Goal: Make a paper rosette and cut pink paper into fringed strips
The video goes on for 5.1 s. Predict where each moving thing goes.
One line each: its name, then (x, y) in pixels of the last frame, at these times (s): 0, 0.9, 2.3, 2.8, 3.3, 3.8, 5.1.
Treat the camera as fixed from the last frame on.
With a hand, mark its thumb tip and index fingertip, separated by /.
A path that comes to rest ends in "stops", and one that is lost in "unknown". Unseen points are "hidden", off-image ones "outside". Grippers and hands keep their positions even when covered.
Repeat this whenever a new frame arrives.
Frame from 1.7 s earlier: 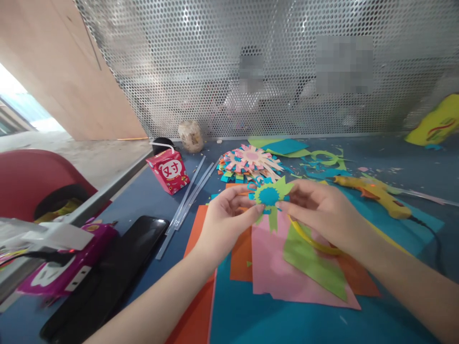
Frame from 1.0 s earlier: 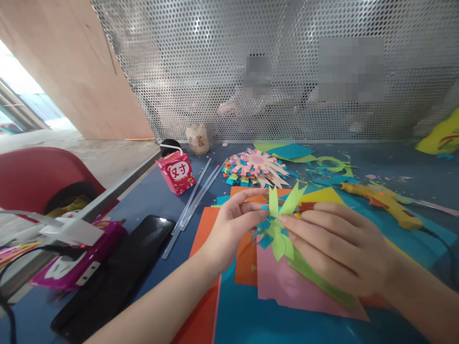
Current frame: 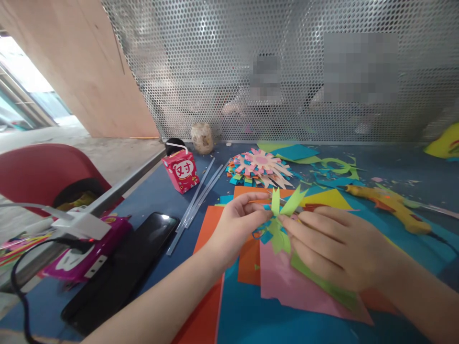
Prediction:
green and blue paper rosette: (277, 221) (285, 202) (278, 205) (278, 205) (274, 204) (277, 209) (263, 241)
left hand: (274, 211)/(269, 198) (261, 213)/(265, 182) (275, 210)/(264, 194) (274, 209)/(263, 191) (270, 205)/(257, 190) (260, 193)/(248, 182) (258, 196)/(245, 186)
right hand: (306, 246)/(291, 247) (298, 204)/(303, 210) (284, 207)/(297, 214) (284, 210)/(294, 215) (282, 215)/(291, 221) (285, 217)/(289, 221) (279, 237)/(276, 241)

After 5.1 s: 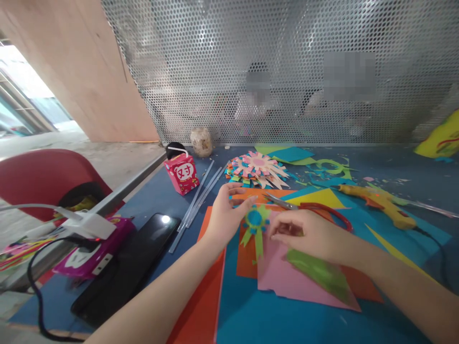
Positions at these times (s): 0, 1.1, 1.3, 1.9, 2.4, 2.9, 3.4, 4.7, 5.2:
left hand: (255, 195)/(243, 186) (270, 205)/(273, 193) (279, 218)/(281, 198) (269, 210)/(269, 190) (270, 212)/(270, 193) (264, 215)/(263, 188) (269, 217)/(276, 195) unknown
right hand: (274, 233)/(272, 237) (277, 211)/(279, 212) (281, 207)/(282, 206) (283, 209)/(282, 207) (284, 209)/(280, 215) (277, 209)/(276, 209) (273, 212)/(275, 209) (271, 229)/(253, 229) (260, 234)/(251, 228)

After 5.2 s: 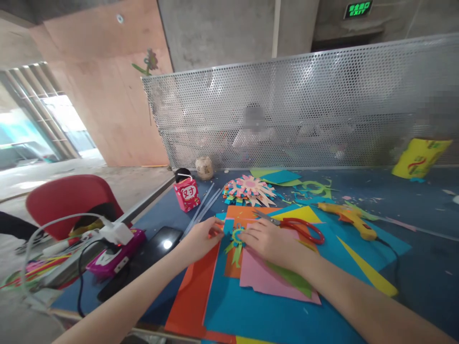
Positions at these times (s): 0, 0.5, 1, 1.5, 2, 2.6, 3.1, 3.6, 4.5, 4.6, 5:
green and blue paper rosette: (237, 239) (234, 235) (236, 228) (244, 215) (247, 217) stops
left hand: (223, 231)/(224, 224) (234, 227)/(233, 223) (244, 209)/(242, 217) (249, 214)/(235, 199) (254, 225)/(243, 209) (256, 231)/(244, 214) (247, 214)/(240, 209) (255, 228)/(240, 210) (257, 231)/(244, 208) stops
right hand: (247, 243)/(240, 238) (248, 238)/(240, 238) (265, 229)/(249, 226) (255, 217)/(256, 220) (255, 225)/(262, 230) (254, 224)/(256, 228) (253, 221)/(258, 231) (252, 222)/(258, 231) (254, 221)/(257, 227) (254, 220)/(256, 227) (253, 222)/(259, 231)

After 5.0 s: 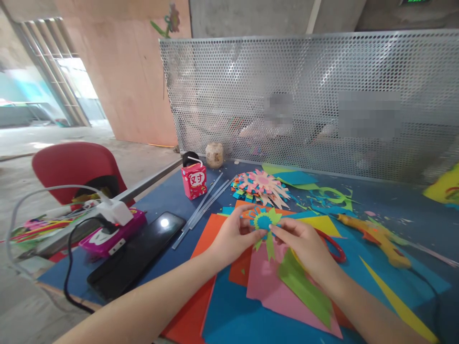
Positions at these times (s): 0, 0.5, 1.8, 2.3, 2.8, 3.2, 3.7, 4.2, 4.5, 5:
pink paper sheet: (275, 284) (275, 284) (275, 284) (275, 284) (275, 284) (275, 284) (281, 257) (261, 210) (289, 202) (283, 234)
red and yellow scissors: (324, 242) (324, 242) (294, 229) stops
L-shaped green paper scrap: (304, 289) (304, 289) (304, 289) (307, 287) (304, 283) (301, 282) (307, 277) (302, 283) (309, 283) (309, 283)
left hand: (270, 233)/(258, 209) (269, 234)/(256, 216) (258, 245)/(260, 219) (280, 279)/(301, 271) (292, 322)/(313, 318) (293, 299)/(296, 300) (291, 291)/(306, 296) (239, 208)/(254, 209) (251, 235)/(263, 238) (254, 217)/(245, 191)
right hand: (268, 225)/(272, 236) (268, 225)/(271, 238) (298, 243)/(304, 246) (292, 253)/(291, 252) (288, 262)/(293, 253) (284, 268)/(289, 253) (286, 251)/(290, 252) (285, 244)/(292, 252) (323, 208)/(285, 237) (296, 222)/(288, 213)

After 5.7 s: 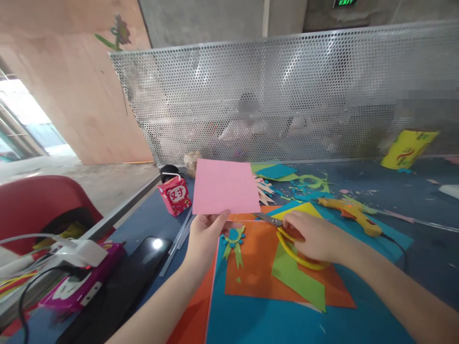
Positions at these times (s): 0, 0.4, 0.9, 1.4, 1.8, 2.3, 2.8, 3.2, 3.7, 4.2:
pink paper sheet: (225, 188) (241, 212) (219, 198) (255, 211) (294, 188) (277, 203) (285, 199) (289, 195) (284, 198) (279, 198)
red and yellow scissors: (285, 227) (286, 227) (288, 219) (310, 198) (344, 187) (307, 199) (319, 195) (327, 189) (313, 195) (301, 200)
small orange paper sheet: (267, 263) (267, 263) (267, 263) (267, 263) (267, 263) (267, 263) (267, 263) (272, 259) (270, 251) (278, 270)
left hand: (233, 209)/(228, 213) (241, 216)/(231, 209) (225, 204)/(223, 210) (253, 225)/(254, 237) (223, 223)/(228, 197) (228, 223)/(236, 194) (236, 223)/(245, 193) (247, 225)/(260, 193) (249, 261)/(276, 225) (257, 278)/(280, 232)
right hand: (292, 235)/(292, 236) (305, 242)/(294, 230) (291, 224)/(302, 225) (280, 214)/(293, 203) (304, 192)/(320, 198) (283, 207)/(299, 206) (294, 199)/(311, 199) (301, 193)/(319, 196) (292, 198)/(311, 196) (291, 196)/(292, 197)

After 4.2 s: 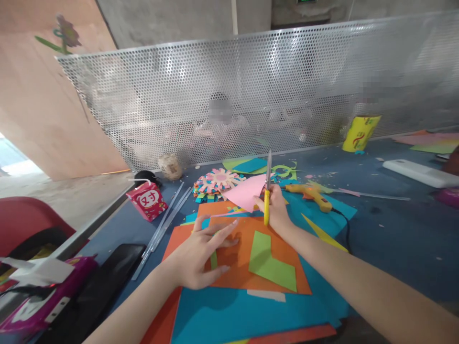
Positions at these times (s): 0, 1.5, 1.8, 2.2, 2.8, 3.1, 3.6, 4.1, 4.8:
pink paper sheet: (247, 192) (242, 194) (241, 194) (242, 194) (241, 193) (242, 196) (242, 196) (247, 189) (259, 181)
red and yellow scissors: (268, 191) (258, 195) (258, 194) (258, 194) (259, 195) (259, 192) (259, 194) (265, 189) (287, 173)
left hand: (223, 267)/(238, 223) (229, 268)/(237, 213) (235, 246)/(234, 201) (234, 257)/(236, 207) (246, 254)/(245, 203) (233, 246)/(231, 198) (235, 248)/(233, 200) (223, 211)/(221, 183) (229, 206)/(225, 178)
right hand: (256, 188)/(258, 189) (249, 200)/(259, 194) (249, 201)/(259, 195) (249, 201)/(259, 194) (249, 202)/(259, 194) (250, 201)/(260, 194) (248, 201)/(260, 193) (251, 194)/(265, 188) (265, 178)/(283, 178)

